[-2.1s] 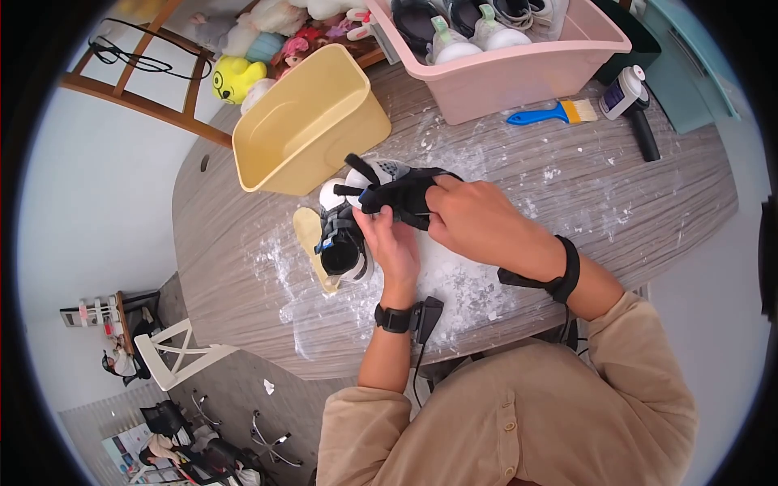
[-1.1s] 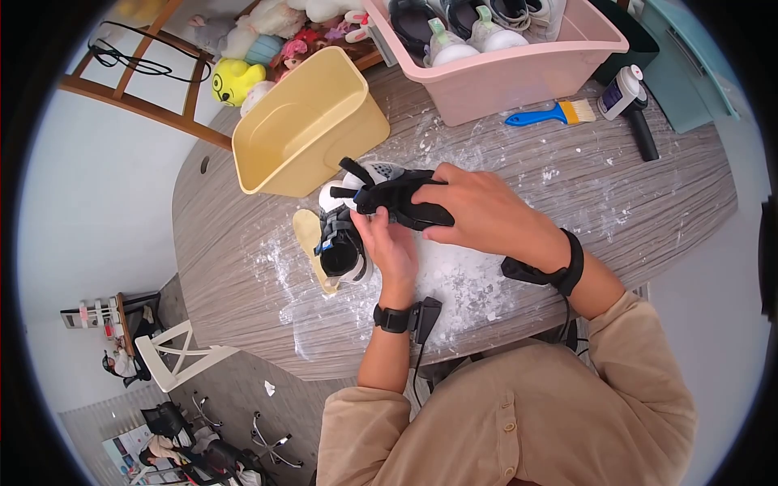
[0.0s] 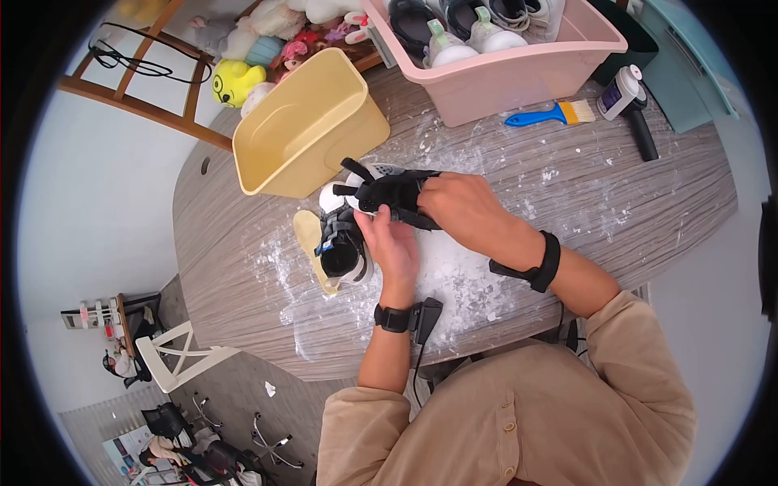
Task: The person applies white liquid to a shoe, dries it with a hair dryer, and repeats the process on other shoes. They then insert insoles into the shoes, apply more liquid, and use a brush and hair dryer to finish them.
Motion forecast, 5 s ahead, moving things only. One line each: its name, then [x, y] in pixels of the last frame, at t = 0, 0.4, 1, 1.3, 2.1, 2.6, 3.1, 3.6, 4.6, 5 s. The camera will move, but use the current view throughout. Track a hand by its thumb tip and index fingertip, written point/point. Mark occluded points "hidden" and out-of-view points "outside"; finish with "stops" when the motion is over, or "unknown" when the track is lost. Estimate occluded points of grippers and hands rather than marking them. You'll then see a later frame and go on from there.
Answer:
black and white child's sneaker: [396, 196] [396, 196] [412, 193] [426, 198] [426, 200] [429, 199] [420, 191] [417, 190] [414, 191] [404, 191]
right hand: [435, 210]/[434, 207] [433, 208]/[431, 204] [462, 187]/[443, 144] [467, 202]/[452, 171] [473, 210]/[452, 178] [468, 205]/[455, 178] [453, 210]/[455, 188] [451, 200]/[462, 184] [460, 177]/[463, 162] [438, 205]/[433, 191]

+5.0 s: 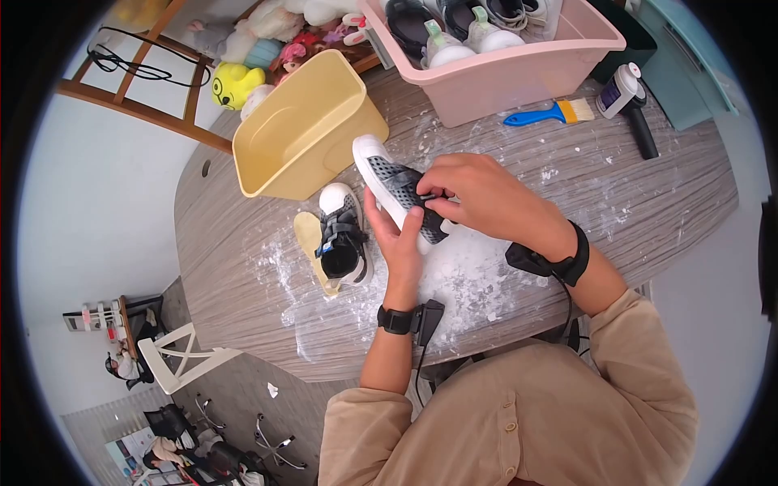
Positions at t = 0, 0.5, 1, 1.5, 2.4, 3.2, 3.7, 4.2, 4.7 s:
black and white child's sneaker: [402, 192] [402, 192] [394, 192] [404, 196] [400, 199] [402, 197] [402, 196] [414, 199] [428, 200]
left hand: [417, 206]/[372, 181] [408, 207]/[373, 182] [403, 209]/[361, 188] [391, 209]/[384, 181] [369, 209]/[409, 184] [376, 211]/[405, 188] [381, 210]/[410, 183] [393, 206]/[419, 186] [401, 205]/[428, 187]
right hand: [436, 206]/[431, 192] [434, 207]/[432, 195] [424, 205]/[426, 180] [450, 167]/[447, 152] [441, 178]/[436, 170] [437, 216]/[442, 202] [439, 198]/[441, 196] [458, 206]/[442, 175] [464, 182]/[454, 165]

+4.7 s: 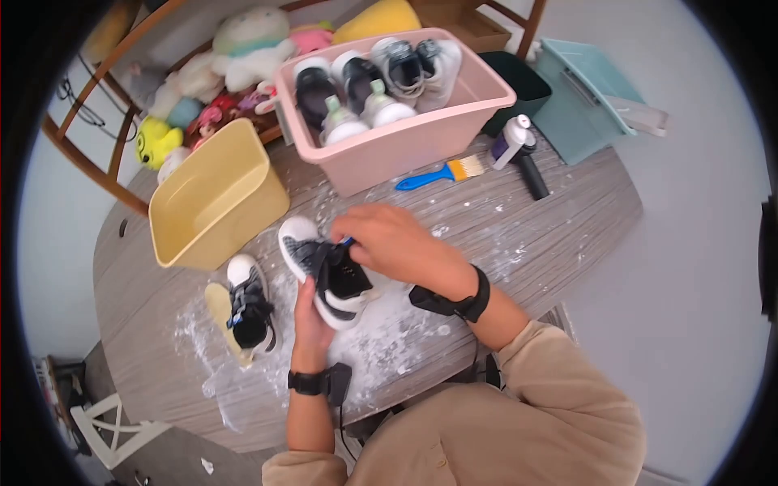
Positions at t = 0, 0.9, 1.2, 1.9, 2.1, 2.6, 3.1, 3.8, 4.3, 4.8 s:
black and white child's sneaker: [326, 270] [335, 271] [337, 272] [342, 275] [339, 280] [354, 286] [371, 300] stops
blue-handled paintbrush: [441, 174] [441, 174] [441, 174] [441, 174] [436, 178] [422, 198] [384, 234] [376, 204] [386, 186] [385, 190]
left hand: [302, 275]/[326, 256] [323, 276]/[324, 254] [320, 275]/[330, 256] [318, 275]/[344, 264] [316, 280]/[342, 264] [334, 291]/[341, 259] [349, 295]/[346, 264] [355, 297]/[349, 262] [353, 299]/[351, 262] [348, 295]/[351, 263]
right hand: [356, 252]/[346, 237] [359, 262]/[343, 245] [359, 270]/[344, 248] [431, 186]/[428, 165] [432, 190]/[423, 169] [411, 204]/[410, 189] [361, 250]/[356, 228] [348, 223]/[351, 213] [357, 205]/[361, 196] [356, 216]/[358, 205]

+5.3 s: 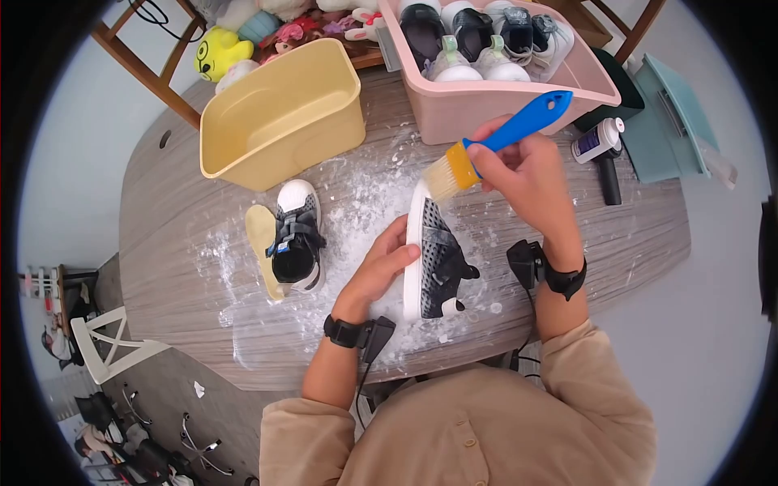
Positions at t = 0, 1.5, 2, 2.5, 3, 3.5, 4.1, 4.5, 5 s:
black and white child's sneaker: [435, 254] [430, 259] [421, 256] [424, 260] [413, 252] stops
blue-handled paintbrush: [494, 145] [515, 136] [522, 139] [511, 164] [509, 155] [492, 173] [490, 149] [487, 153] [493, 144]
left hand: [419, 247]/[426, 215] [416, 248]/[430, 225] [400, 242]/[423, 224] [406, 238]/[428, 223] [389, 232]/[418, 231] unknown
right hand: [471, 164]/[472, 151] [491, 144]/[503, 147] [500, 146]/[509, 145] [493, 184]/[495, 176] [487, 172]/[487, 166] [478, 189]/[479, 181] [476, 163]/[478, 158] [476, 168]/[476, 165] [475, 159]/[478, 154]

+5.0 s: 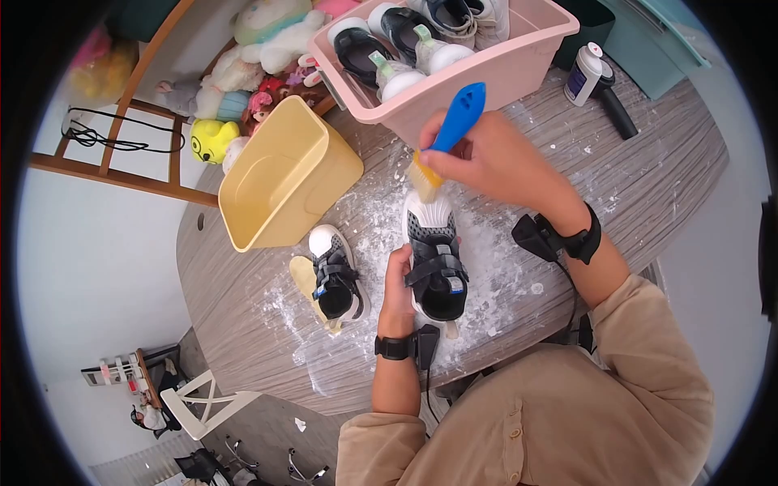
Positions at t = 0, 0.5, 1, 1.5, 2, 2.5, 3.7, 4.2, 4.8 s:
black and white child's sneaker: [434, 258] [436, 258] [435, 258] [432, 257] [433, 259] [428, 259] [420, 260] [414, 260] [413, 267]
blue-handled paintbrush: [445, 142] [453, 131] [455, 132] [453, 151] [451, 150] [452, 154] [444, 141] [449, 140] [459, 133]
left hand: [405, 245]/[442, 232] [405, 246]/[444, 232] [406, 248]/[447, 234] [406, 248]/[446, 232] [404, 250]/[445, 230] [399, 248]/[442, 228] [394, 254]/[436, 226] [381, 250]/[434, 227] [375, 254]/[435, 232]
right hand: [431, 166]/[436, 158] [436, 157]/[442, 151] [436, 160]/[445, 154] [438, 178]/[444, 169] [439, 176]/[444, 170] [440, 180]/[444, 173] [428, 167]/[437, 160] [433, 166]/[441, 158] [441, 155]/[443, 149]

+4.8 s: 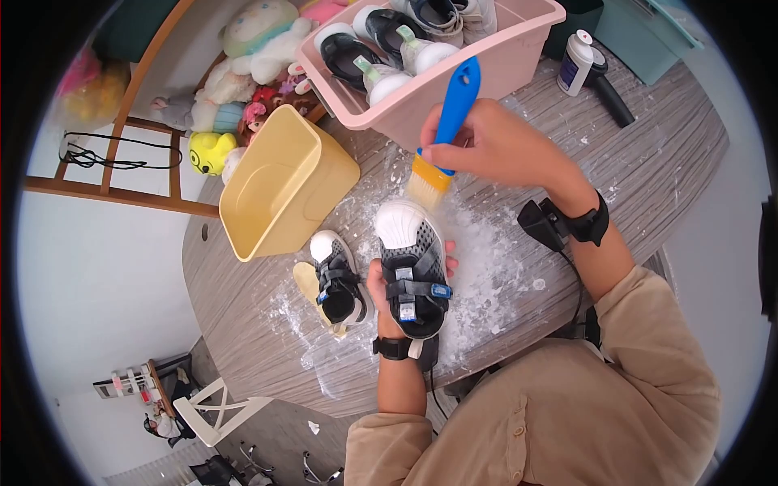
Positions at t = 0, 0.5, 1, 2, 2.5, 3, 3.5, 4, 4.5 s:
black and white child's sneaker: [412, 269] [419, 275] [409, 273] [435, 291] [449, 292] [447, 289] [433, 279] [423, 273] [412, 264]
blue-handled paintbrush: [446, 134] [450, 133] [452, 153] [446, 140] [440, 153] [453, 143] [456, 135] [451, 128] [443, 130]
left hand: [374, 258]/[433, 233] [378, 256]/[437, 238] [374, 262]/[429, 234] [401, 274]/[454, 250] [424, 277]/[454, 253] [422, 275]/[451, 249] [402, 266]/[445, 239] [386, 259]/[436, 232] [380, 258]/[422, 222]
right hand: [428, 158]/[431, 150] [431, 158]/[432, 154] [438, 178]/[442, 175] [431, 168]/[433, 169] [431, 183]/[431, 178] [437, 172]/[439, 172] [441, 161]/[438, 157] [435, 157]/[432, 151] [426, 155]/[422, 152]

